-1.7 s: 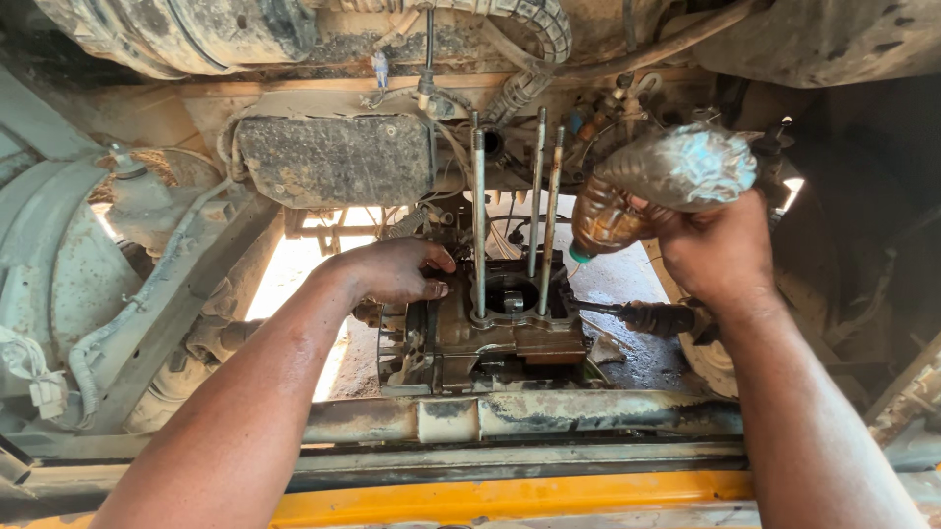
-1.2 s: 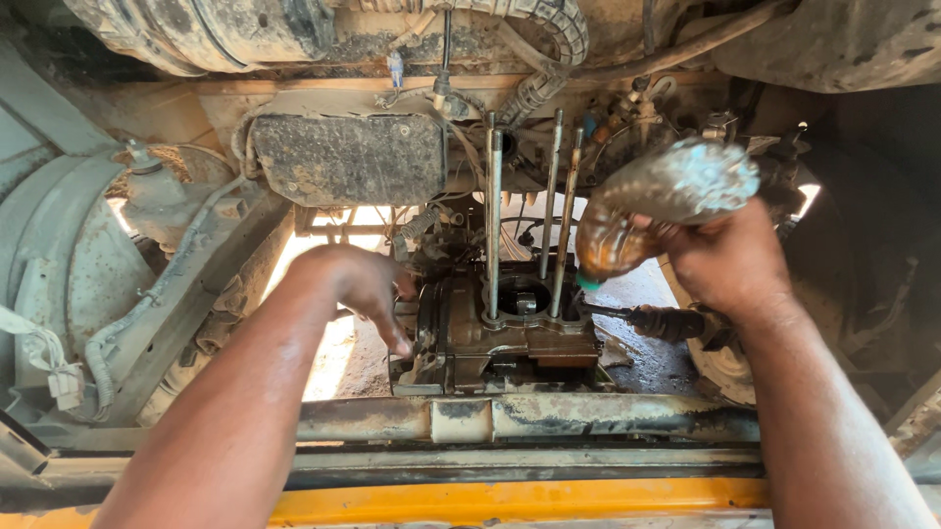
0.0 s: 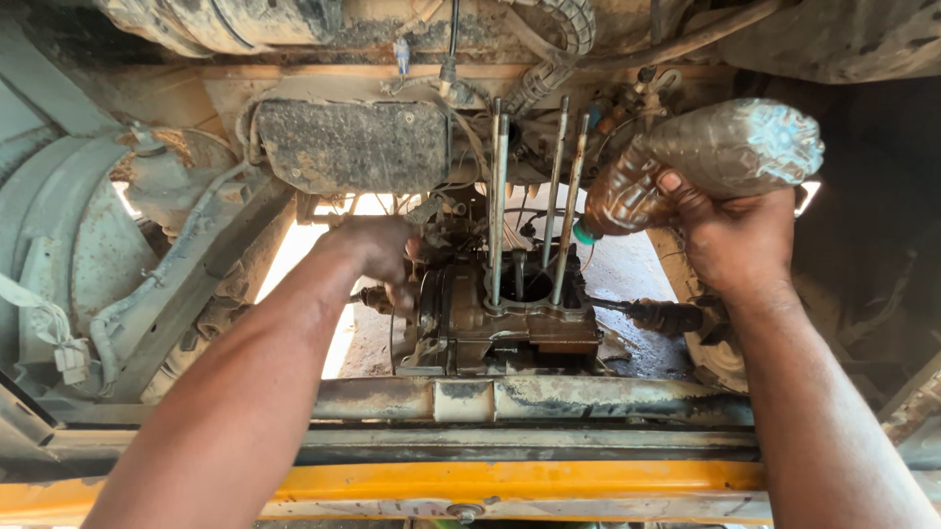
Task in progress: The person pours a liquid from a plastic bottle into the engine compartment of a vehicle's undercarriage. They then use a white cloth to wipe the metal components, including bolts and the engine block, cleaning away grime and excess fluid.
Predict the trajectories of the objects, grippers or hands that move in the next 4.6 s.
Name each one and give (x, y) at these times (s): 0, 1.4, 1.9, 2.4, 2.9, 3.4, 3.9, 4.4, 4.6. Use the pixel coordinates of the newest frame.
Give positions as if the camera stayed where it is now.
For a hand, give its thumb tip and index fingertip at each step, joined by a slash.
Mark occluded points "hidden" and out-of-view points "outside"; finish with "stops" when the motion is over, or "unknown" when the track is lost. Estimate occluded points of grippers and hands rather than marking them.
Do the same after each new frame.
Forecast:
plastic bottle with green cap: (703, 162) (724, 150) (690, 160) (700, 156) (700, 154) (689, 160) (674, 157) (668, 156) (710, 137)
left hand: (409, 301)/(417, 255) (415, 273)/(418, 240) (394, 330)/(406, 271) (427, 203)/(432, 204) (406, 310)/(426, 247) (410, 300)/(417, 265) (420, 271)/(428, 247) (418, 277)/(431, 245) (495, 242)/(503, 230)
right hand: (666, 179)/(677, 155) (688, 171)/(699, 151) (661, 184)/(670, 167) (667, 178)/(678, 162) (664, 177)/(674, 158) (661, 178)/(667, 164) (646, 178)/(658, 157) (643, 178)/(652, 158) (679, 155)/(694, 135)

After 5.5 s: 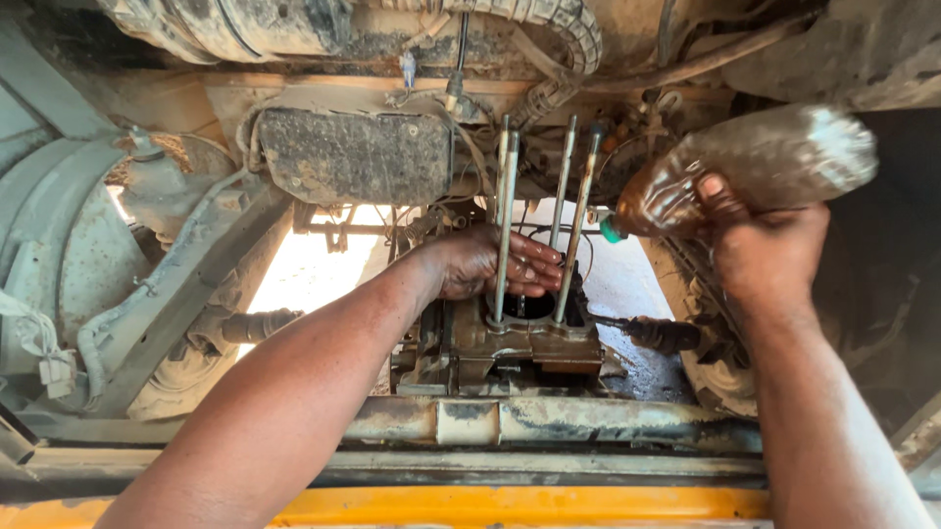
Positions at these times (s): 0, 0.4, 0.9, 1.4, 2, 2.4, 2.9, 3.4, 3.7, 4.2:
plastic bottle with green cap: (743, 169) (722, 179) (703, 159) (698, 161) (693, 169) (697, 165) (686, 165) (706, 168) (698, 177) (673, 173)
left hand: (536, 269)/(557, 259) (506, 292)/(517, 282) (507, 282)/(506, 269) (519, 283)/(513, 270) (507, 284)/(502, 259) (502, 285)/(499, 256) (494, 281)/(489, 254) (477, 245)/(499, 242) (555, 254)/(563, 256) (557, 268)/(556, 272)
right hand: (701, 182)/(717, 161) (692, 192)/(712, 168) (677, 176)/(700, 155) (669, 183)/(688, 167) (664, 189)/(680, 167) (669, 185)/(680, 170) (657, 185)/(670, 169) (677, 182)/(699, 164) (672, 194)/(696, 173) (653, 189)/(667, 175)

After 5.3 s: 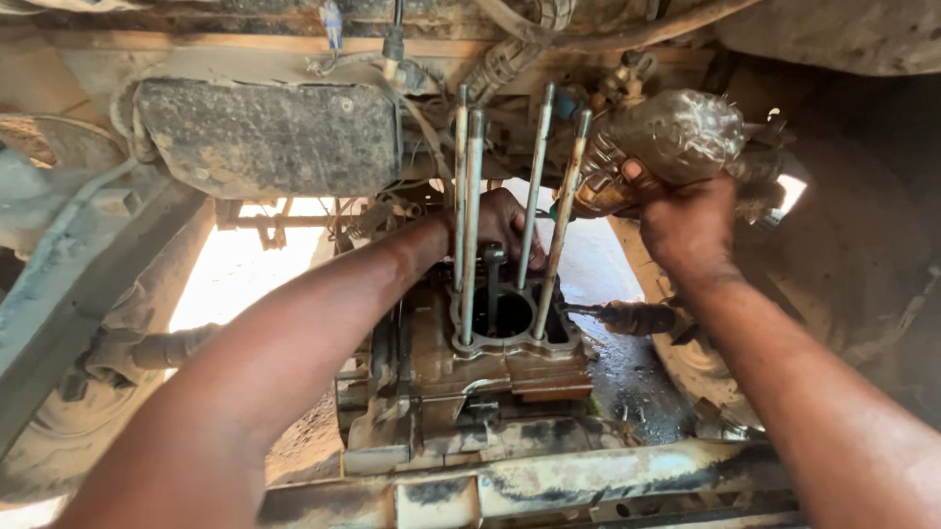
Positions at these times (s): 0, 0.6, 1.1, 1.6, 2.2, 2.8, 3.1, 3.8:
left hand: (523, 255)/(535, 252) (524, 268)/(528, 250) (527, 271)/(543, 254) (553, 272)/(553, 259) (531, 246)/(539, 241) (506, 258)/(517, 245) (510, 246)/(517, 242) (522, 260)/(536, 249)
right hand: (627, 174)/(641, 149) (633, 175)/(642, 152) (627, 173)/(637, 149) (637, 173)/(651, 150) (642, 162)/(660, 139) (632, 161)/(647, 136) (622, 167)/(630, 145) (627, 173)/(641, 146)

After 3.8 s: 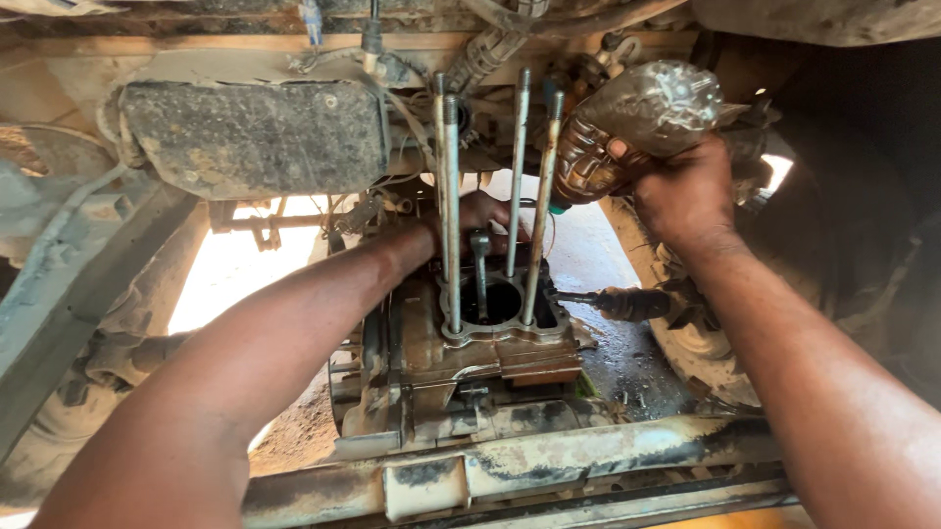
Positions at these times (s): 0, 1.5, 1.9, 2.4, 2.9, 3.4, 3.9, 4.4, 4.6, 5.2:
plastic bottle with green cap: (634, 129) (635, 124) (623, 127) (616, 140) (618, 137) (595, 136) (606, 140) (632, 120) (636, 120) (617, 139)
left hand: (512, 249)/(525, 238) (481, 238)/(493, 240) (501, 222)/(504, 230) (464, 228)/(467, 226) (487, 239)/(502, 248) (442, 249)/(463, 230) (441, 257)/(439, 255) (455, 288)/(455, 243) (450, 297)/(455, 245) (452, 277)/(481, 229)
right hand: (608, 155)/(621, 127) (601, 149)/(615, 127) (590, 155)/(601, 136) (590, 165)/(600, 150) (586, 160)/(600, 138) (569, 163)/(578, 143) (577, 165)/(578, 150) (606, 147)/(616, 127) (607, 147)/(615, 125) (595, 166)/(598, 147)

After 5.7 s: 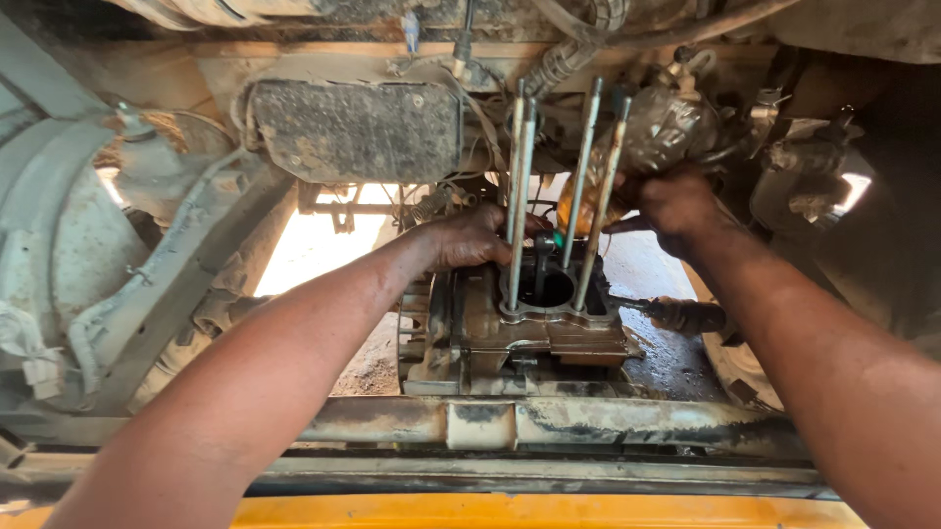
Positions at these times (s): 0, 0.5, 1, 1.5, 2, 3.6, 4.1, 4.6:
plastic bottle with green cap: (637, 154) (630, 158) (785, 78) (622, 242) (525, 280) (634, 201) (667, 428) outside
white cloth: hidden hidden hidden hidden hidden outside outside (574, 490)
left hand: (522, 271)/(540, 227) (527, 254)/(499, 260) (450, 275)/(490, 282) (452, 289)/(495, 288) (439, 267)/(473, 255) (499, 320)/(496, 286) (512, 287)/(535, 267) (505, 273)/(536, 215)
right hand: (626, 182)/(620, 163) (616, 182)/(616, 167) (742, 104)/(764, 81) (568, 230)/(578, 205) (510, 266)/(521, 224) (614, 222)/(624, 170) unknown

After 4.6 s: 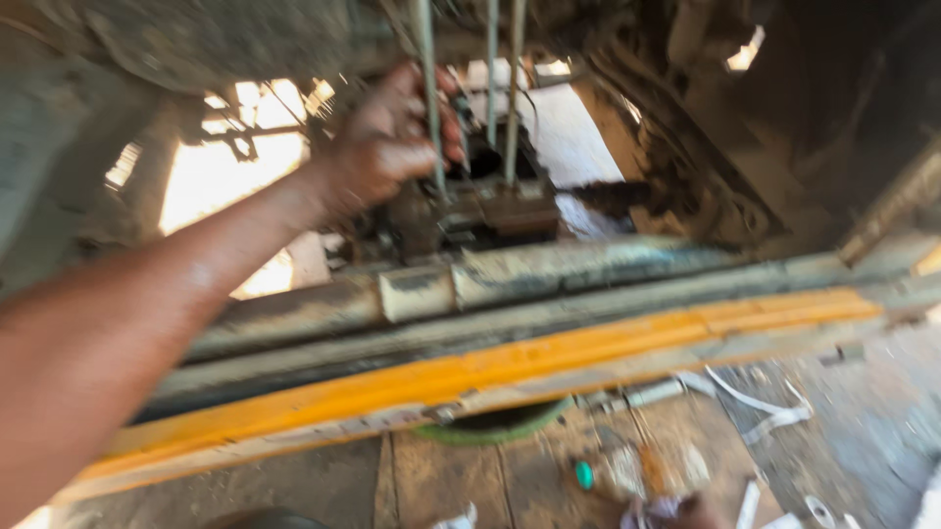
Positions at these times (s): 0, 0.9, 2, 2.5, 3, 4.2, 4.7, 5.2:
white cloth: (521, 330) (429, 193) (433, 234) (480, 193) (437, 210) (557, 167) (546, 184) (555, 204)
left hand: (431, 159)/(453, 92) (408, 169)/(446, 124) (350, 168)/(395, 125) (351, 161)/(399, 133) (362, 180)/(386, 145) (442, 43)/(442, 29) (442, 42)/(439, 13) (442, 54)/(445, 12)

